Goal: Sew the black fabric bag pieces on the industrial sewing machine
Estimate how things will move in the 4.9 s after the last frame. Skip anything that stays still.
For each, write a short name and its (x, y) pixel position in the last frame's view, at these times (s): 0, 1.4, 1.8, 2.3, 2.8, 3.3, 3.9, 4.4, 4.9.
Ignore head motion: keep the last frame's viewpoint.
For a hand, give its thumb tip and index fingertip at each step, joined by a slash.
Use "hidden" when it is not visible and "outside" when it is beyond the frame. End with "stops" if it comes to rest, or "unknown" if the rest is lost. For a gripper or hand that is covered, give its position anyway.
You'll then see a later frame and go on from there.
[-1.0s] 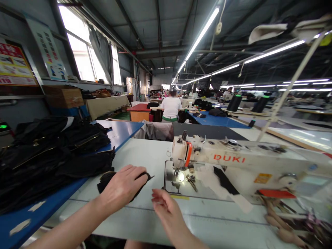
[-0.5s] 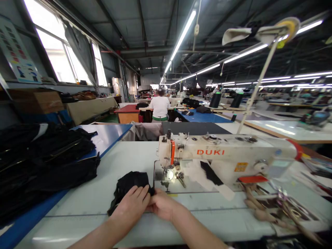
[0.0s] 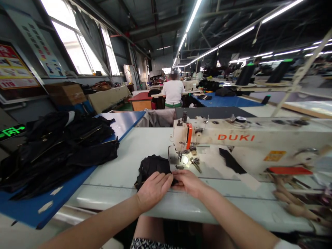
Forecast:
black fabric bag piece with zipper: (154, 172) (159, 157) (159, 157) (159, 157) (159, 156) (159, 156) (159, 157) (156, 157) (156, 156)
small white fabric patch: hidden hidden hidden (219, 164) (221, 164) (219, 156) (226, 152) (173, 171) (182, 169)
left hand: (167, 184)/(172, 179) (170, 167)/(175, 168) (169, 168)/(176, 169) (169, 168)/(176, 169) (169, 168)/(175, 169) (169, 168)/(176, 169) (169, 168)/(175, 169) (167, 167)/(173, 165) (166, 166)/(173, 164)
right hand: (171, 177)/(171, 174) (234, 165)/(233, 163) (233, 165)/(233, 168) (223, 166)/(222, 167) (222, 160)/(220, 162) (226, 151)/(224, 149) (233, 151)/(232, 151) (177, 172)/(176, 176) (193, 171)/(188, 169)

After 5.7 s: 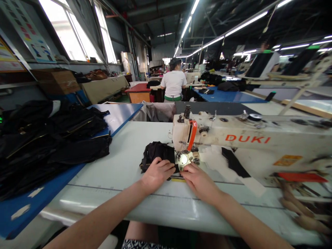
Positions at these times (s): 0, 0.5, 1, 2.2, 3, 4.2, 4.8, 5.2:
black fabric bag piece with zipper: (158, 156) (158, 156) (159, 155) (160, 151) (162, 147) (162, 145) (132, 205) (135, 212)
small white fabric patch: (178, 168) (180, 168) (181, 166) (184, 159) (185, 158) (184, 159) (157, 183) (154, 184)
left hand: (173, 173)/(177, 170) (174, 175)/(178, 172) (174, 175)/(178, 172) (174, 169)/(178, 166) (175, 165)/(179, 162) (174, 159)/(178, 157) (151, 173)/(157, 168) (114, 177)/(124, 174)
right hand: (185, 176)/(180, 179) (188, 176)/(182, 178) (186, 175)/(180, 175) (184, 169)/(181, 171) (185, 166)/(182, 166) (187, 165)/(183, 164) (154, 187)/(152, 179) (155, 178)/(154, 176)

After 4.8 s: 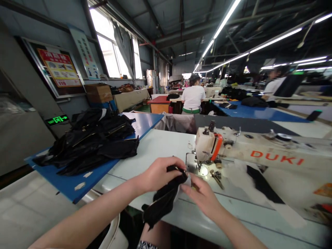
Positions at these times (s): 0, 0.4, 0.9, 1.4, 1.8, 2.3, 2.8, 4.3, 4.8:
black fabric bag piece with zipper: (165, 196) (166, 203) (161, 204) (159, 203) (157, 192) (159, 194) (161, 194) (165, 190) (167, 184)
small white fabric patch: (186, 183) (182, 184) (179, 185) hidden hidden hidden hidden hidden hidden
left hand: (181, 172)/(186, 170) (155, 169)/(159, 170) (155, 196)/(158, 185) (160, 193)/(165, 171) (177, 175)/(178, 164) (185, 178)/(187, 181) (186, 179)/(191, 179) (191, 180)/(187, 180) (193, 177)/(191, 177)
right hand: (183, 186)/(179, 179) (184, 178)/(181, 177) (184, 179)/(181, 176) unknown

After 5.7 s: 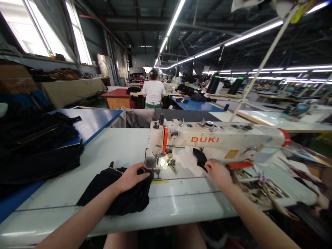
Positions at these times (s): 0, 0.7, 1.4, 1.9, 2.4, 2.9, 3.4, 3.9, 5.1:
black fabric bag piece with zipper: (118, 191) (118, 191) (118, 190) (118, 191) (119, 191) (117, 191) (117, 190) (117, 191) (121, 198)
black fabric strip: (201, 158) (202, 160) (195, 157) (197, 157) (195, 158) (195, 159) (193, 156) (192, 156) (194, 159)
left hand: (149, 173)/(147, 173) (149, 173)/(147, 173) (148, 173)/(147, 174) (147, 174)/(146, 174) (147, 174)/(147, 173) (148, 174)/(146, 174) (148, 174)/(147, 174) (148, 173)/(147, 174) (153, 180)/(152, 180)
right hand: (206, 165)/(206, 169) (209, 158)/(207, 159) (196, 161)/(197, 162) (200, 155)/(198, 153) (197, 154)/(196, 152) (194, 154)/(195, 149) (193, 149)/(194, 154) (192, 153)/(193, 150) (199, 147)/(198, 148)

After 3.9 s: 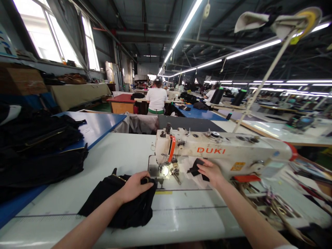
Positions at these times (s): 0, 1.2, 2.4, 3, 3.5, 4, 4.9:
black fabric bag piece with zipper: (121, 200) (125, 208) (123, 221) (109, 215) (126, 205) (132, 197) (133, 196)
black fabric strip: (198, 167) (200, 170) (172, 204) (154, 194) (159, 185) (164, 183) (163, 180)
left hand: (152, 183)/(151, 183) (158, 191)/(157, 190) (152, 195)/(152, 192) (141, 187)/(138, 188) (155, 185)/(153, 184) (158, 179)/(156, 180) (158, 180)/(155, 177)
right hand: (197, 163)/(198, 160) (204, 157)/(203, 158) (162, 186)/(159, 186) (162, 186)/(157, 182) (168, 195)/(161, 191) (169, 187)/(164, 187) (166, 186)/(162, 186)

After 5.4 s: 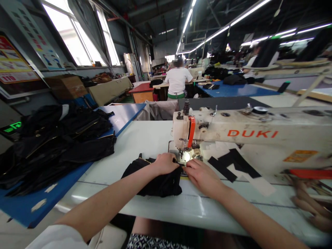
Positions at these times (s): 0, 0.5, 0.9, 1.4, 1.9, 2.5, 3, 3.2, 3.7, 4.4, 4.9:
black fabric bag piece with zipper: (154, 178) (156, 170) (156, 166) (156, 166) (157, 165) (156, 164) (157, 163) (157, 163) (157, 163) (142, 173) (136, 194)
black fabric strip: (183, 166) hidden hidden hidden hidden hidden hidden hidden hidden hidden (169, 178)
left hand: (178, 165)/(176, 164) (179, 158)/(178, 157) (178, 155)/(179, 150) (179, 154)/(180, 150) (179, 154)/(181, 149) (179, 153)/(181, 149) (178, 152)/(180, 148) (177, 151)/(180, 148) (177, 151)/(180, 148) (166, 159)/(165, 159) (165, 176)/(164, 175)
right hand: (187, 172)/(183, 172) (187, 165)/(184, 166) (186, 161)/(183, 161) (187, 163)/(184, 163) (188, 163)/(185, 164) (187, 163)/(186, 164) (188, 163)/(186, 164) (189, 163)/(187, 164) (189, 163)/(188, 165) (189, 163)/(185, 163) (170, 181)/(174, 191)

